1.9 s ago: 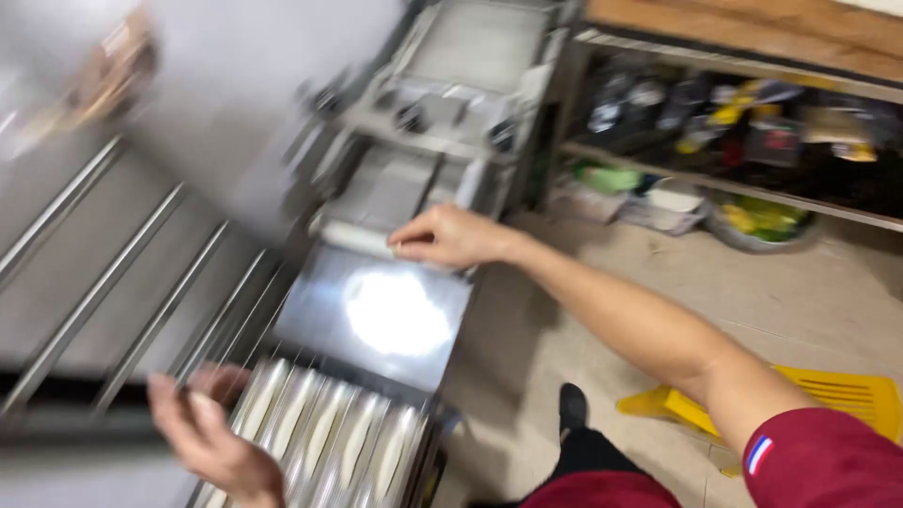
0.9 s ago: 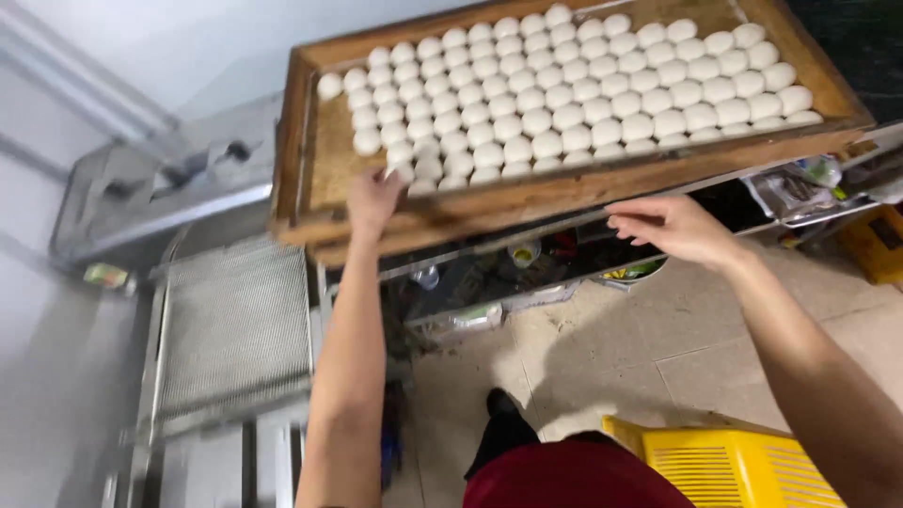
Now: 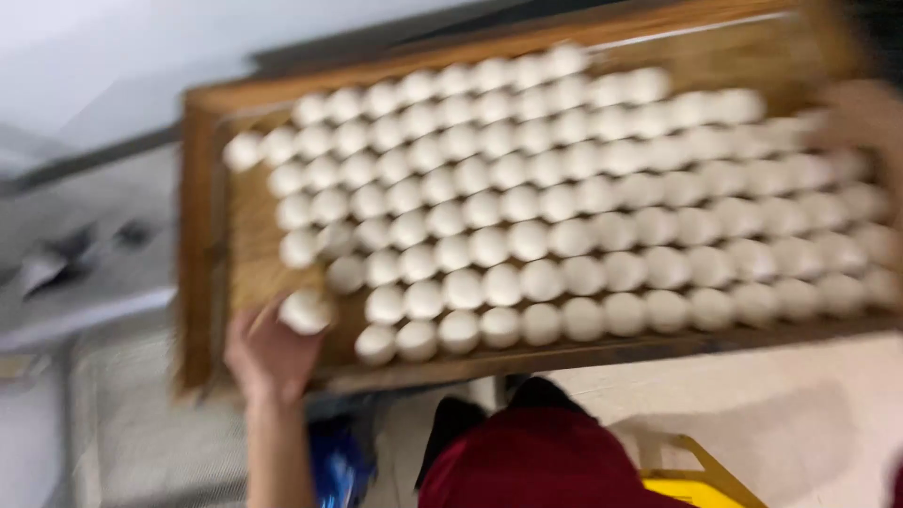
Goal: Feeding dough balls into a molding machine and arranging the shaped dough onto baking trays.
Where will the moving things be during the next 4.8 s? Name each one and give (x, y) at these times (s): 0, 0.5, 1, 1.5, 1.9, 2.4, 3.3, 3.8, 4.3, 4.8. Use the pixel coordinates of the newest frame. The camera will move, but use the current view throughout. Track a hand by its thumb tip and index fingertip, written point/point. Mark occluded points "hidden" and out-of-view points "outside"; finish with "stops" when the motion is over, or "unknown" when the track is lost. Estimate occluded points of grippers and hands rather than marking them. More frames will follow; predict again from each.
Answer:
round dough ball: (305, 312) (247, 333) (174, 358) (79, 392) outside outside outside hidden hidden hidden
round dough ball: (375, 344) (336, 338) (295, 330) (249, 322) (57, 378) (44, 317) hidden hidden hidden hidden
round dough ball: (815, 127) (853, 102) (818, 80) (380, 140) (36, 288) hidden hidden hidden hidden hidden
round dough ball: (243, 151) (243, 151) (243, 151) (243, 151) (243, 151) (243, 151) (243, 151) (243, 151) (238, 198) (172, 255)
round dough ball: (279, 145) (279, 145) (279, 145) (279, 145) (279, 145) (279, 145) (279, 145) (279, 145) (279, 145) (262, 159)
round dough ball: (567, 61) (567, 61) (567, 61) (567, 61) (567, 61) (567, 61) (567, 61) (567, 61) (567, 88) (570, 55)
left hand: (253, 309)/(283, 290) (694, 159)/(690, 143) (392, 256)/(390, 230) (241, 342)/(232, 327) (4, 396)/(41, 370) outside/(14, 317) outside/(13, 335) (172, 171)/(170, 166) (251, 191)/(231, 188) (256, 140)/(247, 163)
right hand: (763, 150)/(752, 130) outside (842, 79)/(824, 69) (349, 140)/(335, 122) (0, 310)/outside (4, 310)/(17, 302) (10, 286)/(1, 273) (233, 149)/(238, 128) (569, 75)/(584, 68) (557, 83)/(571, 66)

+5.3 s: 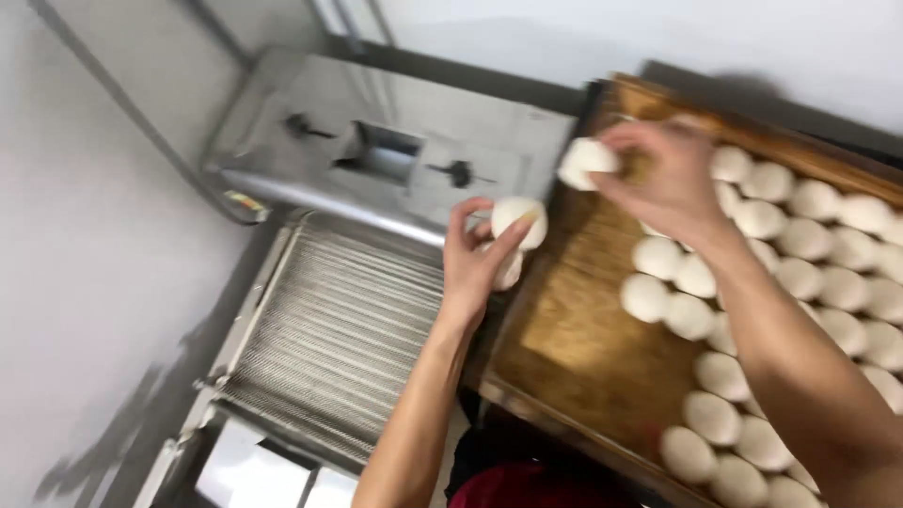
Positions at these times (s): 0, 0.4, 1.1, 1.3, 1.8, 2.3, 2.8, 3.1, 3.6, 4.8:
round dough ball: (508, 268) (376, 283) (397, 236) (387, 204) hidden hidden hidden hidden hidden hidden
round dough ball: (518, 222) (371, 248) hidden hidden hidden hidden hidden hidden hidden hidden
round dough ball: (587, 164) (339, 159) hidden hidden hidden hidden hidden hidden hidden hidden
left hand: (531, 231)/(508, 207) (341, 246)/(370, 238) (356, 223)/(391, 205) (343, 208)/(380, 187) (316, 294)/(358, 271) outside outside outside outside outside
right hand: (595, 178)/(605, 146) (375, 171)/(374, 159) (367, 163)/(370, 150) (388, 203)/(377, 185) (432, 146)/(412, 127) (339, 474)/(330, 452) outside outside outside outside

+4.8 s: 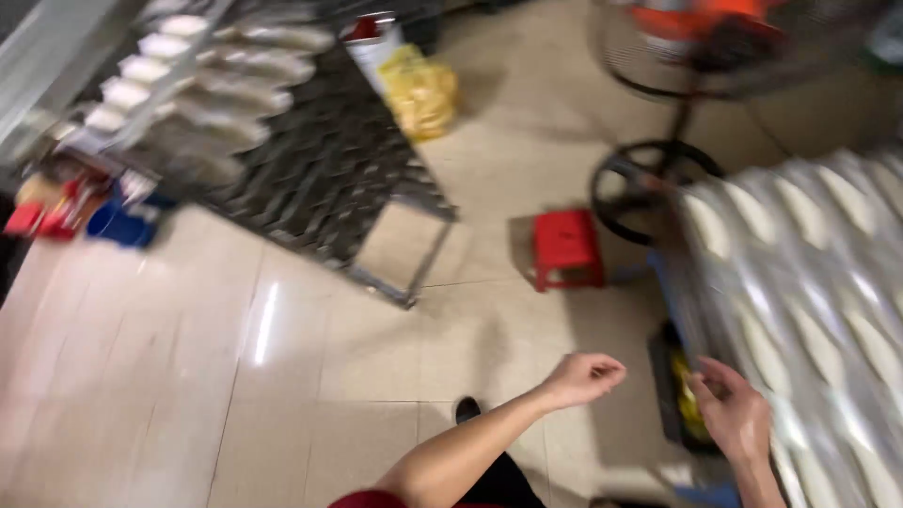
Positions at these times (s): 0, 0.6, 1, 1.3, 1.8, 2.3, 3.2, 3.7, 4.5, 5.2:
perforated metal baguette tray: hidden (322, 187) (345, 159) (432, 183) (696, 359) (849, 346) (853, 321) stops
left hand: (625, 386)/(626, 381) (316, 304)/(330, 300) (289, 274)/(304, 275) (304, 245)/(309, 228) (543, 290)/(533, 284) (693, 261)/(669, 258) (886, 376)/(872, 357) outside outside outside
right hand: (694, 375)/(705, 359) (339, 154)/(347, 159) (348, 145)/(346, 149) (555, 207)/(548, 204) outside outside outside outside outside outside

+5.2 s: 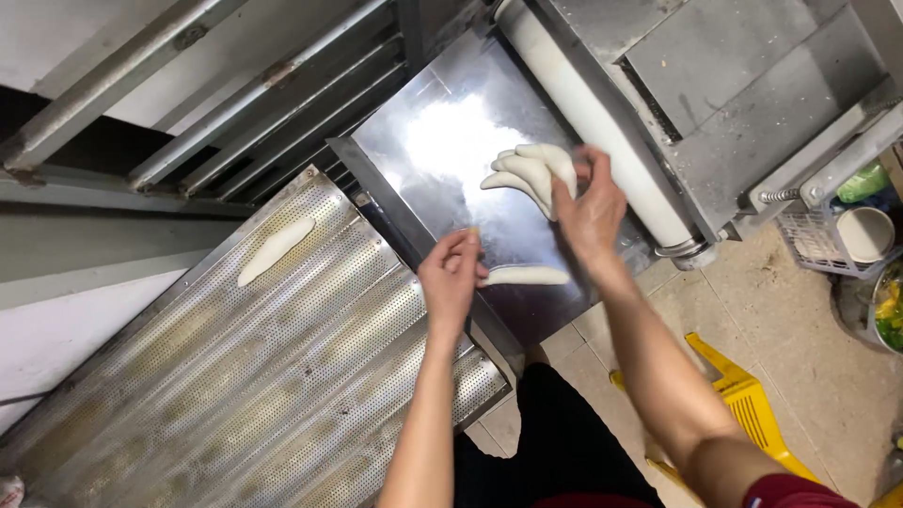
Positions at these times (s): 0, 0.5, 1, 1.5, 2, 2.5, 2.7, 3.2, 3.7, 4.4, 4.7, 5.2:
shaped dough roll: (555, 161) (413, 286) (326, 280) stops
shaped dough roll: (536, 168) (536, 168) (536, 168) (536, 167) (510, 181) (370, 320) stops
shaped dough roll: (526, 172) (526, 172) (526, 172) (526, 172) (526, 172) (526, 172) (526, 172) (542, 160) (458, 343) (401, 358) stops
shaped dough roll: (516, 185) (516, 185) (516, 185) (516, 185) (516, 185) (516, 185) (516, 185) (516, 185) (516, 185) (526, 174) (535, 210) (429, 399)
left hand: (469, 237)/(468, 233) (360, 275)/(402, 267) (297, 300)/(288, 306) (433, 267)/(430, 263) (458, 263)/(467, 254) (343, 336)/(351, 326) (345, 335)/(334, 340) (451, 288)/(442, 286) (429, 349)/(438, 336) (383, 368)/(373, 372) (475, 329)/(467, 313) (414, 423)/(417, 412)
right hand: (563, 173)/(588, 159) (423, 315)/(394, 287) (395, 260)/(386, 241) (542, 179)/(548, 152) (484, 212)/(487, 187) (377, 344)/(361, 318) (437, 284)/(430, 264) (541, 174)/(565, 152) (468, 370)/(443, 344) (534, 193)/(541, 166) (542, 228)/(534, 207) (446, 440)/(422, 421)

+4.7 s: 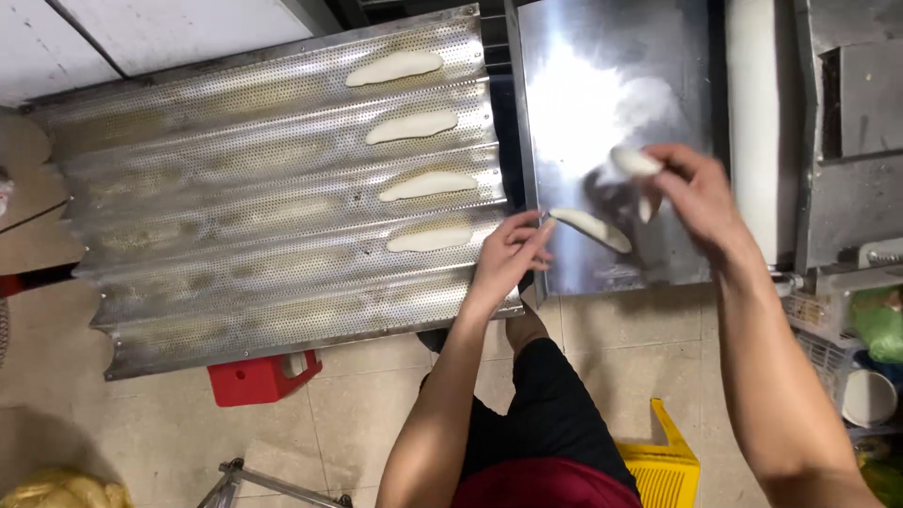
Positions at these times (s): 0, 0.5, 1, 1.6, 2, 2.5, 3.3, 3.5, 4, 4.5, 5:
shaped dough roll: (591, 229) (591, 229) (586, 228) (360, 175) (237, 92) (225, 105) hidden hidden hidden hidden hidden
shaped dough roll: (639, 168) (436, 289) (455, 291) (455, 291) (455, 291) (455, 291) hidden hidden hidden hidden hidden
left hand: (538, 228)/(531, 217) (422, 292)/(426, 288) (470, 261)/(458, 247) (334, 160)/(356, 164) (229, 80)/(238, 89) (326, 180)/(326, 186) outside outside outside outside outside
right hand: (651, 173)/(650, 155) (451, 315)/(439, 287) (604, 240)/(606, 212) (370, 190)/(360, 157) (265, 96)/(260, 75) (574, 195)/(581, 173) outside outside outside outside outside

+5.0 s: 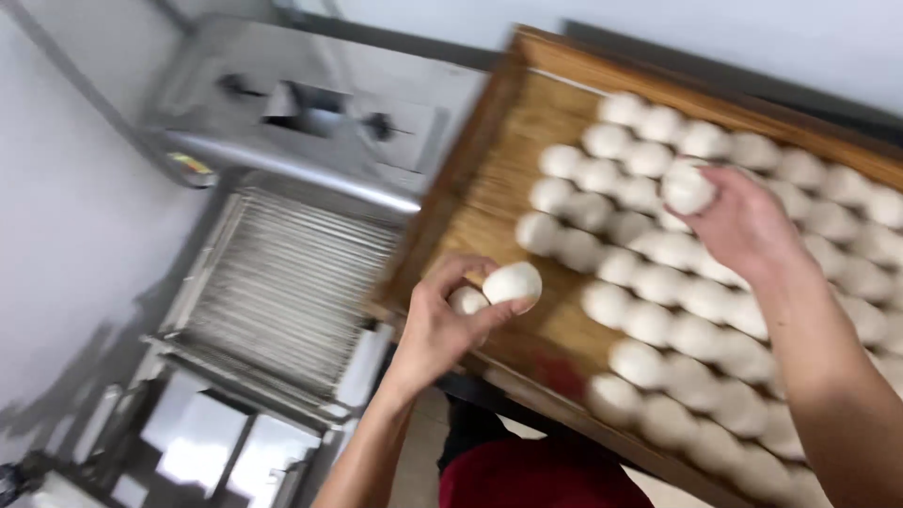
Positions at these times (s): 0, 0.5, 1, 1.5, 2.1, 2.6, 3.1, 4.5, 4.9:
round dough ball: (467, 301) (280, 219) (303, 162) (285, 101) hidden hidden hidden hidden hidden
round dough ball: (512, 285) (289, 190) (294, 108) hidden hidden hidden hidden hidden hidden
round dough ball: (687, 186) (287, 111) hidden hidden hidden hidden hidden hidden hidden
round dough ball: (552, 196) hidden hidden hidden (539, 189) (524, 205) hidden (306, 176) (287, 109)
round dough ball: (538, 233) (538, 233) (538, 233) (538, 233) (538, 233) (538, 233) (526, 244) (285, 116) hidden
round dough ball: (884, 208) (884, 208) (884, 208) (884, 208) (884, 208) (862, 211) outside hidden hidden
left hand: (516, 310)/(498, 280) (269, 185)/(294, 180) (269, 144)/(304, 131) (240, 145)/(288, 130) (529, 189)/(509, 184) (529, 228)/(524, 200) (529, 262)/(523, 228) (259, 165)/(302, 149) (234, 163)/(270, 148)
right hand: (701, 176)/(692, 167) (293, 120)/(293, 102) (284, 114)/(286, 98) (284, 122)/(285, 103) (678, 106)/(676, 105) (864, 209)/(887, 197) (843, 190)/(853, 191) (295, 116)/(291, 109) (286, 115)/(287, 103)

